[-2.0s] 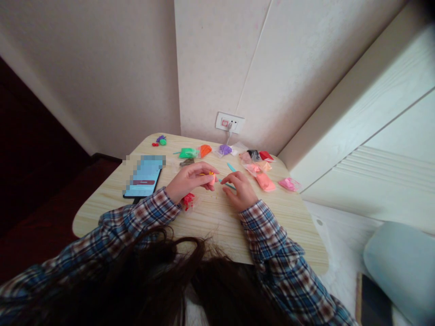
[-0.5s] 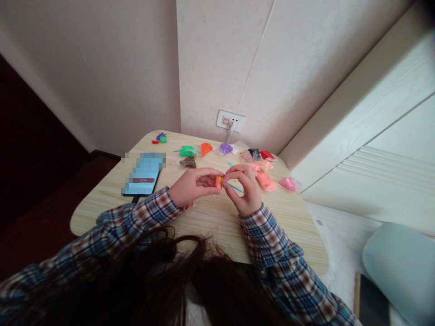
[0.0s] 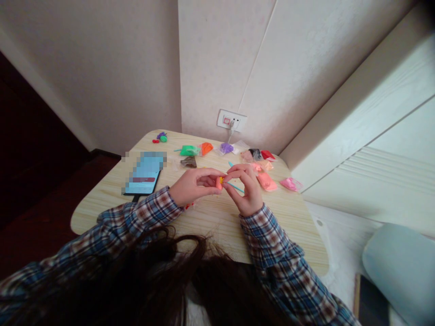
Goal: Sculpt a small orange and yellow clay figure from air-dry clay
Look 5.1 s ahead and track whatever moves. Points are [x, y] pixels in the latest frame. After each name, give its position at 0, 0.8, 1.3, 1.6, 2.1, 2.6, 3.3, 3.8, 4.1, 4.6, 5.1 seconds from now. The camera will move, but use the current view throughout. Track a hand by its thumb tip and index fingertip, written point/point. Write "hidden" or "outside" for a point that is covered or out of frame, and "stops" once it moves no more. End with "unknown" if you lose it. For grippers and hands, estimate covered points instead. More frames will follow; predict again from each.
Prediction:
left hand: [223, 194]/[226, 180] [221, 193]/[228, 181] [219, 179]/[224, 177] [219, 179]/[224, 173] [218, 181]/[223, 172] [219, 190]/[224, 180] [219, 190]/[223, 178] [219, 191]/[223, 178] [220, 191]/[224, 176] [219, 190]/[220, 177] [219, 187]/[219, 175]
right hand: [223, 184]/[224, 182] [223, 184]/[228, 177] [221, 190]/[220, 187] [219, 195]/[218, 195] [221, 189]/[221, 191] [231, 176]/[232, 178] [228, 179]/[233, 172] [227, 179]/[233, 172] [226, 181]/[231, 173] [225, 182]/[229, 176] [221, 184]/[228, 180]

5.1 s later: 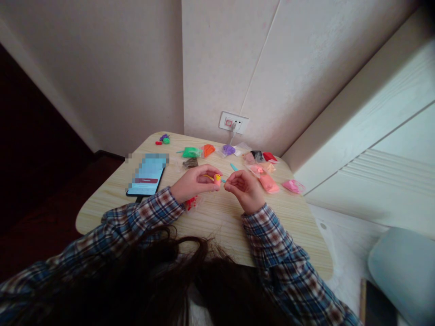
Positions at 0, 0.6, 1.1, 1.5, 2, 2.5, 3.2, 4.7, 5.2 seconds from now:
orange and yellow clay figure: [217, 179] [218, 181] [218, 181] [218, 180] [218, 180] [218, 181] [218, 181] [211, 182] [209, 186]
left hand: [221, 189]/[221, 177] [221, 190]/[221, 178] [221, 191]/[221, 178] [220, 190]/[221, 178] [221, 190]/[221, 178] [220, 190]/[220, 178] [221, 191]/[221, 179] [217, 191]/[219, 186] [225, 194]/[223, 194]
right hand: [223, 186]/[230, 181] [228, 182]/[232, 179] [227, 183]/[233, 179] [226, 185]/[231, 179] [226, 184]/[230, 180] [224, 186]/[230, 180] [228, 181]/[230, 181] [224, 183]/[229, 179] [227, 187]/[222, 187]

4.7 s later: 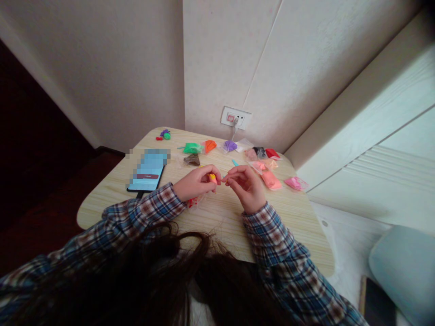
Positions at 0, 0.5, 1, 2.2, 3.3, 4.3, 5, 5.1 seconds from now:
orange and yellow clay figure: [213, 178] [211, 182] [208, 179] hidden hidden [212, 178] [222, 179] [222, 180]
left hand: [218, 187]/[220, 182] [227, 190]/[225, 190] [227, 185]/[221, 187] [221, 187]/[219, 186] [221, 185]/[221, 188] [223, 188]/[217, 183] [225, 189]/[224, 175] [225, 191]/[225, 176]
right hand: [226, 179]/[231, 175] [229, 183]/[224, 183] [232, 182]/[227, 181] [231, 178]/[229, 176] [231, 179]/[229, 174] [232, 177]/[231, 173] [236, 177]/[235, 171] [235, 176]/[233, 172]

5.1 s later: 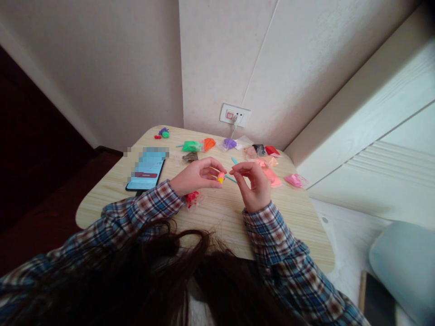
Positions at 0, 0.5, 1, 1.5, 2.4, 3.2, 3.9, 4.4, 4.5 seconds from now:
orange and yellow clay figure: [221, 177] [221, 177] [222, 181] [222, 182] [222, 184] [220, 172] [212, 165] stops
left hand: [224, 188]/[224, 174] [223, 188]/[223, 171] [225, 192]/[225, 171] [224, 191]/[225, 171] [225, 195]/[227, 179] [224, 181]/[222, 169] [216, 171]/[214, 162] stops
right hand: [235, 174]/[232, 169] [231, 173]/[232, 174] [227, 178]/[223, 178] [225, 181]/[221, 180] [224, 180]/[231, 177] [227, 176]/[228, 174] [214, 193]/[207, 195] [207, 195]/[199, 194] [209, 193]/[202, 191]

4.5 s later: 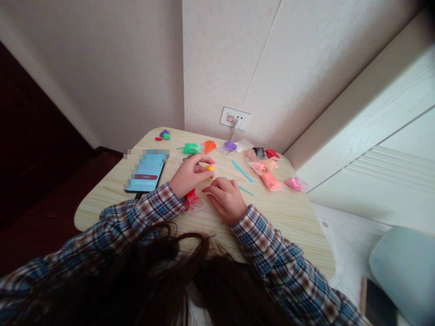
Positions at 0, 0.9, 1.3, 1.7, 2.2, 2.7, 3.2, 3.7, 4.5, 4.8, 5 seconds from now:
orange and yellow clay figure: [211, 168] [210, 163] [218, 173] [222, 179] [222, 178] [222, 179] [223, 181] [222, 181] [221, 172] stops
left hand: [215, 173]/[213, 164] [213, 169]/[211, 159] [222, 183]/[220, 165] [226, 190]/[224, 172] [226, 190]/[224, 172] [226, 191]/[224, 173] [226, 193]/[225, 175] [225, 193]/[225, 175] [222, 179]/[225, 169] [218, 171]/[219, 165] [218, 172]/[220, 168]
right hand: [209, 195]/[203, 193] [201, 191]/[201, 193] [232, 174]/[232, 177] [229, 176]/[229, 178] [228, 177]/[228, 180] [227, 177]/[228, 179] [226, 178]/[231, 176] [228, 178]/[230, 176] [224, 181]/[224, 178] [219, 190]/[215, 189] [218, 189]/[216, 190]

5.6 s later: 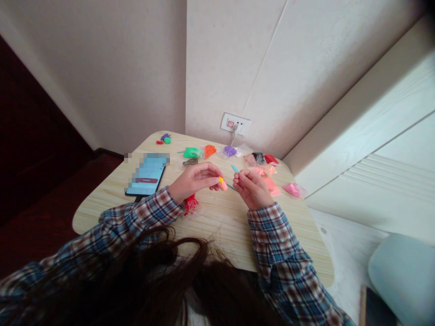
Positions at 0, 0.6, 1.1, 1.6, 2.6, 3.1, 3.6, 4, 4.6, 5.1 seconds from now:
orange and yellow clay figure: [222, 183] [222, 185] [222, 181] [222, 181] [223, 181] [220, 175] [222, 175] [225, 182] [227, 190] [227, 190]
left hand: [223, 181]/[222, 179] [223, 182]/[224, 180] [222, 181]/[223, 177] [224, 186]/[221, 178] [223, 185]/[219, 177] [220, 175]/[218, 172] [220, 182]/[218, 174] [223, 190]/[228, 174] [225, 198]/[230, 183] [224, 199]/[230, 185]
right hand: [240, 174]/[241, 178] [232, 181]/[231, 176] [229, 179]/[234, 174] [233, 181]/[230, 177] [234, 180]/[232, 173] [230, 203]/[229, 203] [227, 205]/[227, 204] [234, 184]/[234, 184] [232, 191]/[231, 189] [232, 192]/[231, 190]

